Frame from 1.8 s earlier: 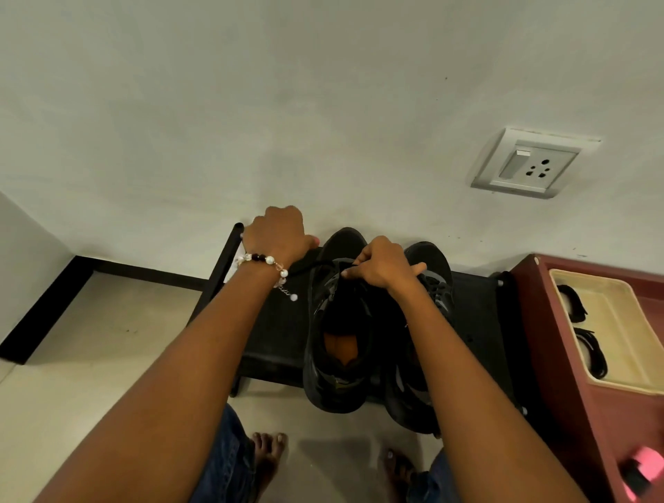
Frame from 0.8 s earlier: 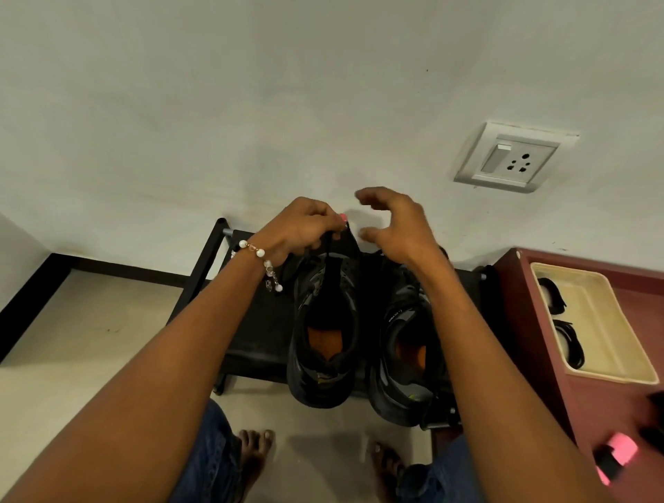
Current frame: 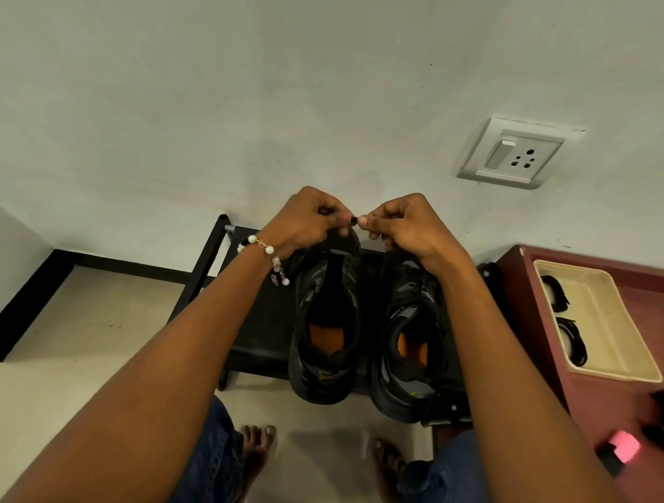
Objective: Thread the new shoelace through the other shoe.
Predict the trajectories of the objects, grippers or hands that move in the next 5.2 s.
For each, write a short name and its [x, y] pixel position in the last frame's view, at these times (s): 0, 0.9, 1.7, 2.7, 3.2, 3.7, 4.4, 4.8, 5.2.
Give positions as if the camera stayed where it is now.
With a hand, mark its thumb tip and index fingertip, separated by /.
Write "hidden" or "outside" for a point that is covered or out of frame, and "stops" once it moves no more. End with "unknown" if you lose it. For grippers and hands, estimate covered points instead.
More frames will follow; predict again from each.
black shoelace: [354, 221] [332, 221] [353, 229] [332, 238] [346, 245] [342, 260] [346, 263] [349, 259] [348, 258]
left hand: [347, 215]/[352, 221] [285, 206]/[286, 205] [350, 228]/[354, 221] [291, 227]/[277, 218] [347, 236]/[350, 228] [337, 251]/[332, 258] [338, 255]/[333, 260] [341, 258]/[341, 258] [341, 260]/[340, 257]
right hand: [359, 219]/[362, 227] [374, 218]/[376, 223] [350, 225]/[353, 232] [379, 242]/[365, 243] [348, 229]/[355, 239] [341, 284]/[351, 272] [349, 283]/[348, 277] [364, 262]/[356, 258] [350, 253]/[353, 259]

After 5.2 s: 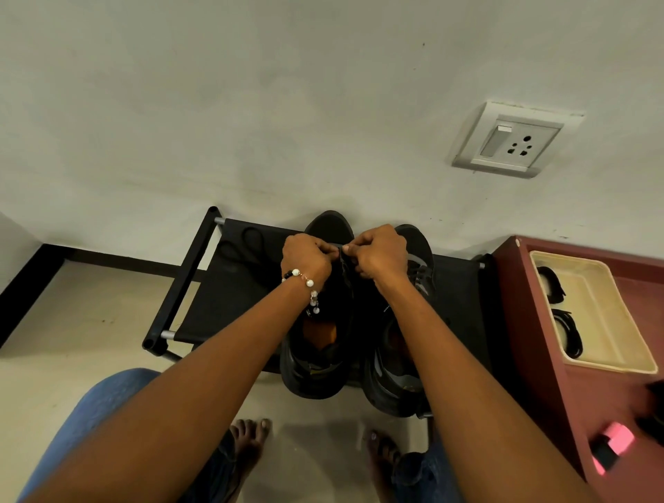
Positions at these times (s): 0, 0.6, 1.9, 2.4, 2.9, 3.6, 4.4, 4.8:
black shoelace: [340, 250] [380, 203] [326, 190] [346, 149] [363, 116] [351, 134] [359, 172] [365, 122]
left hand: [333, 252]/[332, 249] [327, 243]/[312, 224] [321, 126]/[337, 143] [354, 12]/[374, 41] outside outside/[373, 26] [357, 280]/[324, 277] [333, 278]/[315, 280]
right hand: [342, 245]/[345, 251] [427, 143]/[415, 145] [295, 276]/[351, 250] [315, 276]/[355, 240] [350, 163]/[343, 147] [350, 161]/[328, 155] [365, 145]/[343, 149] [378, 54]/[353, 44]

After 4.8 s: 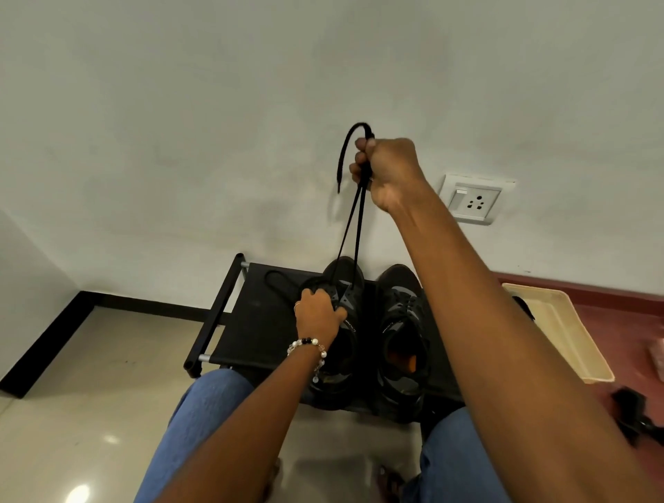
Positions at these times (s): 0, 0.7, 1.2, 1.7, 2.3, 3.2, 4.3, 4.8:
black shoelace: [362, 192] [375, 179] [357, 241] [364, 188] [345, 191] [352, 235] [353, 230] [355, 245]
left hand: [341, 306]/[327, 308] [358, 229]/[370, 237] [356, 215]/[367, 225] [378, 111]/[394, 121] [344, 124]/[357, 134] [344, 304]/[320, 301] [351, 249]/[348, 229] [343, 233]/[344, 238]
right hand: [369, 152]/[353, 148] [398, 139]/[384, 137] [318, 298]/[362, 278] [321, 301]/[360, 280] [354, 251]/[339, 258] [366, 213]/[352, 215] [361, 226]/[355, 234] [371, 261]/[379, 246]

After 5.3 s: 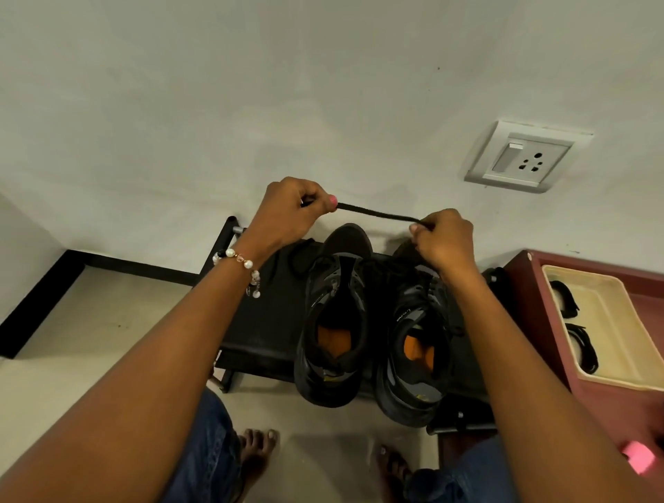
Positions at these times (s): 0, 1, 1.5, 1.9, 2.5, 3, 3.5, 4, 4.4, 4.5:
black shoelace: [373, 214] [347, 252] [344, 254] [342, 265] [339, 266] [335, 265] [337, 264] [339, 260] stops
left hand: [334, 199]/[335, 206] [342, 238]/[335, 239] [345, 241]/[336, 246] [342, 284]/[335, 269] [336, 276]/[336, 265] [331, 266]/[328, 260] [336, 265]/[329, 262] [333, 258]/[324, 262] [320, 252]/[319, 260] [320, 249]/[319, 257]
right hand: [410, 226]/[414, 233] [354, 240]/[352, 237] [350, 249]/[351, 246] [345, 262]/[344, 265] [344, 261]/[340, 268] [341, 266]/[333, 270] [350, 266]/[341, 268] [352, 265]/[343, 257] [336, 276]/[357, 270] [337, 284]/[359, 281]

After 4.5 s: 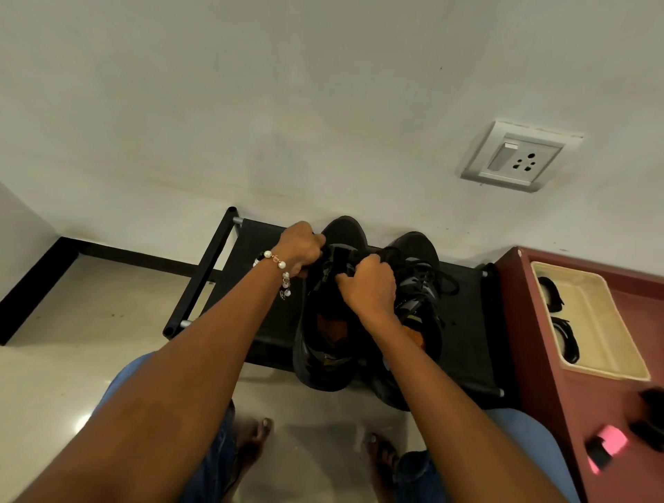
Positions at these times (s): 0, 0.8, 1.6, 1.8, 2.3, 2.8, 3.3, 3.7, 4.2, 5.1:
black shoelace: [336, 247] [320, 242] [307, 227] [322, 235] [320, 241] [293, 226] [323, 249] [307, 218] [293, 246] [321, 237]
left hand: [320, 241]/[318, 249] [320, 219]/[319, 225] [291, 151]/[289, 180] [336, 240]/[322, 221] [326, 246]/[326, 252] [273, 162]/[277, 177] [331, 253]/[320, 256] [285, 195]/[291, 188] [277, 210]/[280, 224] [317, 218]/[315, 227]
right hand: [335, 275]/[357, 272] [349, 284]/[365, 280] [351, 288]/[369, 280] [348, 287]/[369, 278] [347, 290]/[369, 278] [347, 289]/[372, 276] [352, 288]/[369, 277] stops

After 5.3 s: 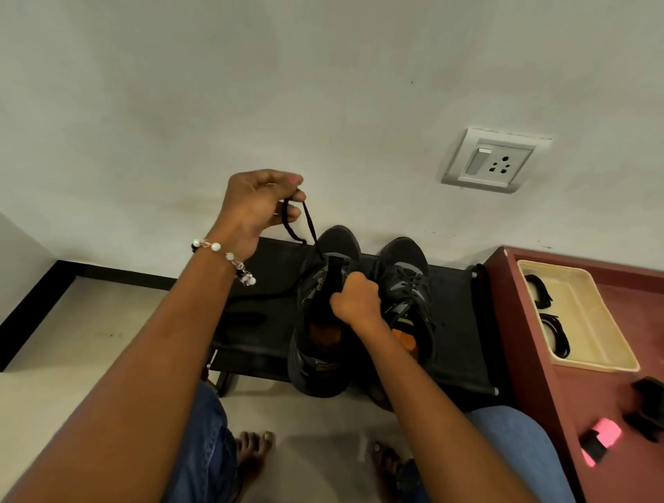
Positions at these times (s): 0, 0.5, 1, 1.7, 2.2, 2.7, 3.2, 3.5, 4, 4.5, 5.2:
black shoelace: [306, 216] [307, 202] [341, 223] [316, 231] [351, 244] [346, 253] [343, 259] [344, 260] [342, 268] [343, 263] [355, 269]
left hand: [296, 184]/[301, 185] [301, 179]/[316, 173] [298, 215]/[298, 204] [267, 216]/[256, 204] [343, 245]/[345, 239] [345, 248]/[346, 247] [338, 258]/[337, 260] [342, 258]/[338, 261] [338, 267]/[339, 266] [338, 266]/[340, 266] [344, 278]/[331, 257]
right hand: [337, 295]/[344, 296] [292, 233]/[291, 232] [372, 209]/[364, 224] [389, 250]/[378, 252] [362, 243]/[359, 244] [350, 250]/[361, 246] [344, 294]/[350, 288] [347, 292]/[353, 286] [347, 291]/[349, 289] [345, 266]/[346, 270] [369, 258]/[370, 266]

